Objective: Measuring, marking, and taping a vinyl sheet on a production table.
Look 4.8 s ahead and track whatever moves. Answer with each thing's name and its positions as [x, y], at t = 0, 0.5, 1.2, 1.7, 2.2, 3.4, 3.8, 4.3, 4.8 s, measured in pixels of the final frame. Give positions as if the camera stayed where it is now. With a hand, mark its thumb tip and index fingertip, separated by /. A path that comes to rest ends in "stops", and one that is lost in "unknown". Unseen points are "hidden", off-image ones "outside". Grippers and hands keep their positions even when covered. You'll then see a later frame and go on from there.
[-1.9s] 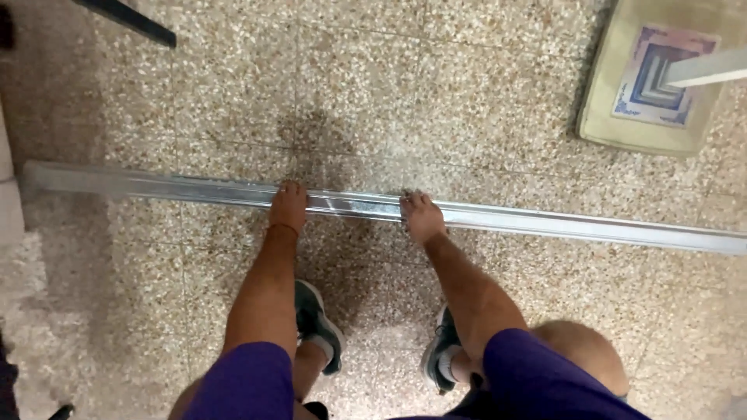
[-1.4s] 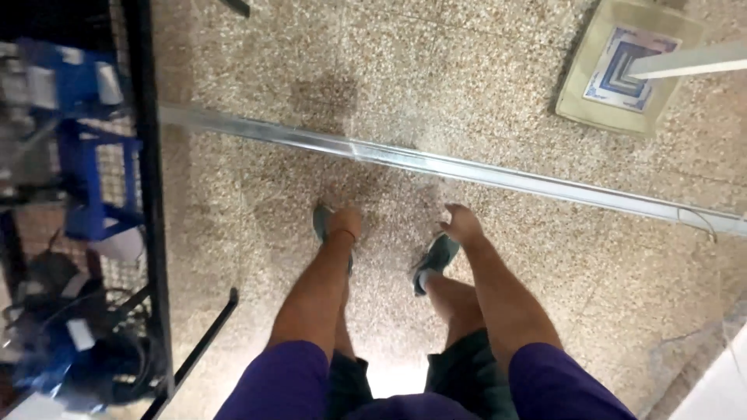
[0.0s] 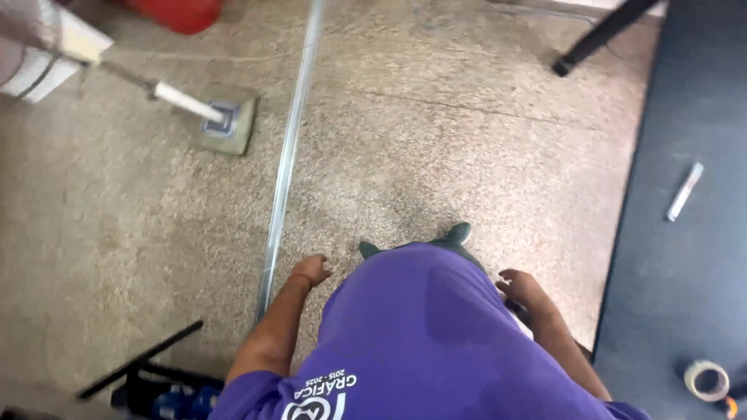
orange ballpoint pen: [685, 191] [685, 191] [685, 191] [685, 191] [685, 191] [685, 191] [682, 176] [661, 298] [623, 362]
left hand: [332, 271]/[326, 259] [428, 196]/[423, 193] [482, 63]/[474, 62] [641, 68]/[618, 57] [652, 64]/[640, 59] outside outside outside [698, 155]/[728, 144]
right hand: [496, 283]/[499, 273] [618, 232]/[633, 228] [621, 209]/[643, 219] outside outside outside [660, 173]/[681, 181] [636, 302]/[640, 304] [602, 357]/[604, 362]

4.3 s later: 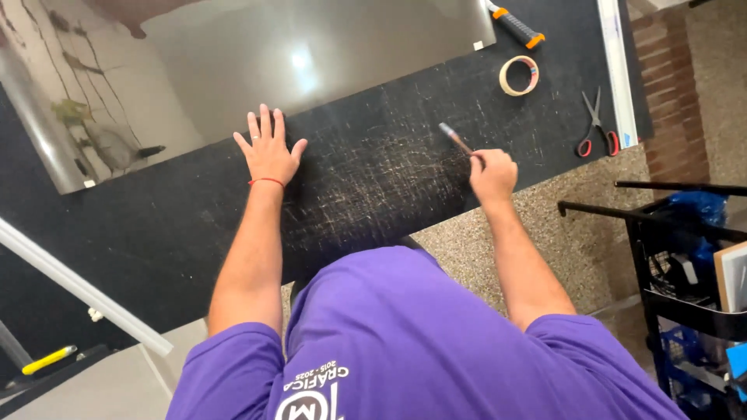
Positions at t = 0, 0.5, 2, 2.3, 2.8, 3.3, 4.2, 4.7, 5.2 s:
white graduated ruler: [617, 70] [617, 70] [501, 102] [470, 117] [511, 134] [475, 191] [468, 112] [458, 105] [462, 115]
reflective tinted vinyl sheet: [251, 64] [256, 97] [271, 157] [274, 156] [292, 142] stops
orange ballpoint pen: [460, 141] [528, 123] [539, 127] stops
left hand: [305, 141]/[278, 114] [318, 194]/[289, 171] [354, 225]/[349, 203] [363, 224]/[359, 192] [433, 213]/[415, 172] [372, 190]/[375, 182] [430, 72]/[426, 43] [431, 79]/[421, 39] [429, 86]/[420, 42]
right hand: [473, 157]/[474, 154] [530, 143]/[536, 141] [509, 204]/[510, 200] [488, 215]/[486, 216] [481, 188]/[489, 182] [516, 201]/[559, 141] [472, 234]/[467, 237] [469, 229]/[464, 231] [464, 233]/[459, 236]

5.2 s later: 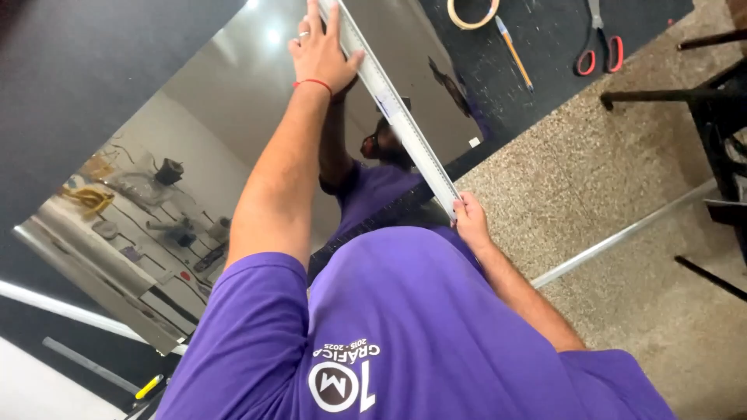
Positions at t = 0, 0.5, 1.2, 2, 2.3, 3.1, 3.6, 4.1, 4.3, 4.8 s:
white graduated ruler: [388, 103] [390, 106] [388, 105] [387, 99] [387, 97] [251, 220] [182, 258] [191, 254] [190, 259] [190, 260]
left hand: [362, 54]/[333, 5] [362, 54]/[339, 36] [361, 54]/[337, 33] [363, 57]/[333, 9] [311, 162]/[284, 135] [211, 286]/[191, 277] [189, 294]/[162, 283] stops
right hand: [456, 199]/[452, 203] [455, 199]/[450, 199] [453, 199]/[448, 199] [443, 200]/[447, 195] [439, 191]/[439, 195] [321, 282]/[331, 289] [248, 316]/[260, 316] [252, 314]/[262, 316] [252, 322]/[264, 322] [252, 321]/[265, 324]

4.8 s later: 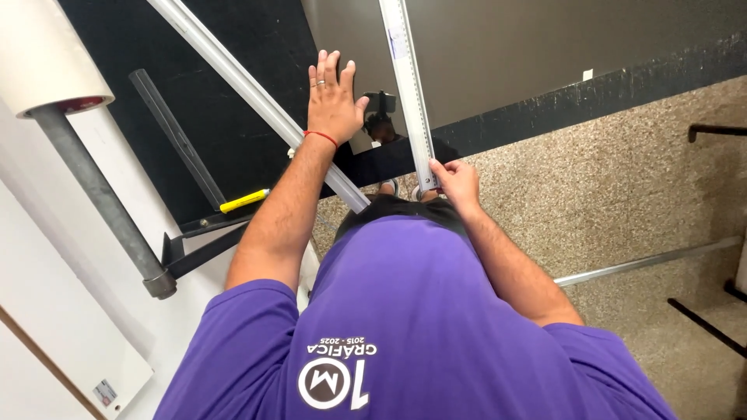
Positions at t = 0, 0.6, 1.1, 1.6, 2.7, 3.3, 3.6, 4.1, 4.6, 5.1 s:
white graduated ruler: [400, 49] [399, 50] [397, 47] [398, 47] [535, 81] outside outside outside outside outside
reflective tinted vinyl sheet: [543, 42] [543, 42] [543, 42] [543, 42] [586, 24] outside outside outside outside outside
small piece of masking tape: [376, 144] [376, 144] [376, 144] [376, 144] hidden hidden [386, 154] [377, 151] [607, 56] [617, 37]
left hand: [366, 99]/[352, 65] [366, 99]/[352, 65] [365, 100]/[351, 66] [364, 100]/[351, 66] [388, 142]/[385, 114] [377, 148]/[376, 147] [368, 148]/[367, 149] [379, 171]/[376, 177] [561, 94]/[566, 66] [561, 83]/[580, 44]
right hand: [430, 161]/[436, 173] [430, 158]/[431, 177] [430, 160]/[429, 175] [430, 160]/[431, 176] [486, 175]/[481, 159] outside outside outside outside [600, 80]/[582, 58]

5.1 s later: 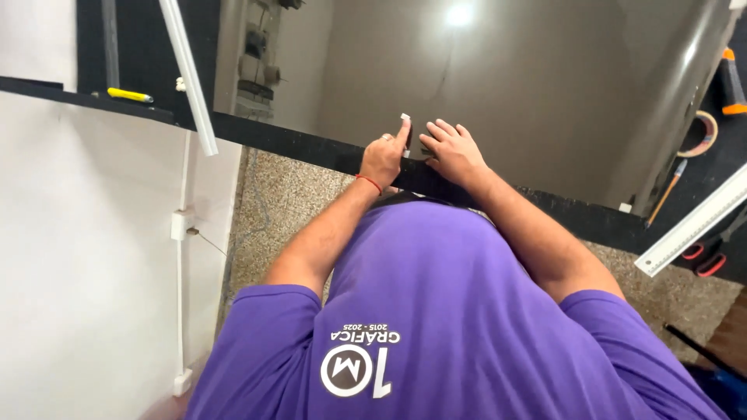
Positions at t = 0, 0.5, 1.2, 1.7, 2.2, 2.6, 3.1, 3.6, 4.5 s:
small piece of masking tape: [405, 117] [403, 106] [413, 112] [402, 133] [419, 142] hidden hidden hidden hidden
small piece of masking tape: [406, 153] hidden hidden hidden [417, 161] [420, 160] [415, 160] [407, 161] hidden
left hand: [398, 147]/[407, 118] [407, 135]/[409, 106] [414, 137]/[418, 110] [413, 166]/[408, 132] [423, 155]/[421, 138] [423, 158]/[423, 157] [419, 162]/[417, 157] [409, 164]/[412, 152] [396, 166]/[394, 164]
right hand: [429, 164]/[420, 137] [429, 162]/[423, 137] [432, 162]/[428, 136] [432, 162]/[430, 136] [416, 166]/[419, 155] [421, 167]/[424, 151] [417, 163]/[418, 158] [413, 163]/[414, 170] [403, 156]/[401, 158]

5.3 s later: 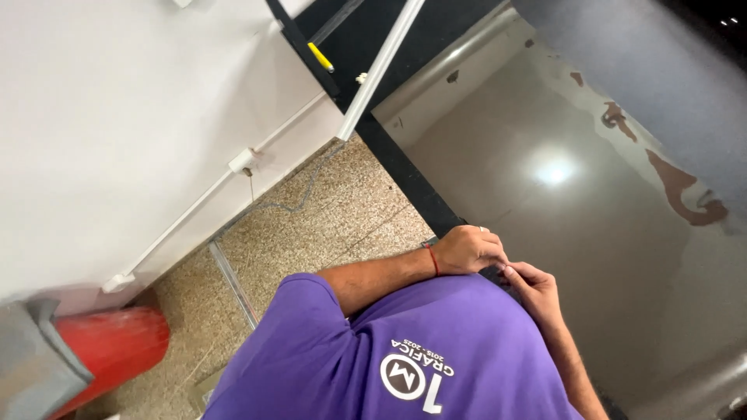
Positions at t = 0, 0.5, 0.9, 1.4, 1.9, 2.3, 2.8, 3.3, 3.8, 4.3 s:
left hand: [507, 264]/[504, 263] [505, 275]/[506, 269] [504, 264]/[501, 258] [506, 258]/[504, 254] [534, 288]/[533, 283] [557, 325]/[561, 319] [556, 323]/[558, 317] [555, 325]/[559, 318] [556, 322]/[560, 322] [554, 318]/[561, 317]
right hand: [503, 270]/[498, 269] [616, 379]/[624, 377] [615, 405]/[625, 403] [618, 401]/[619, 405] [608, 399]/[613, 405] [607, 396]/[612, 404] [615, 399]/[618, 405] [622, 402]/[621, 407] [629, 410]/[611, 389] [615, 418]/[611, 399]

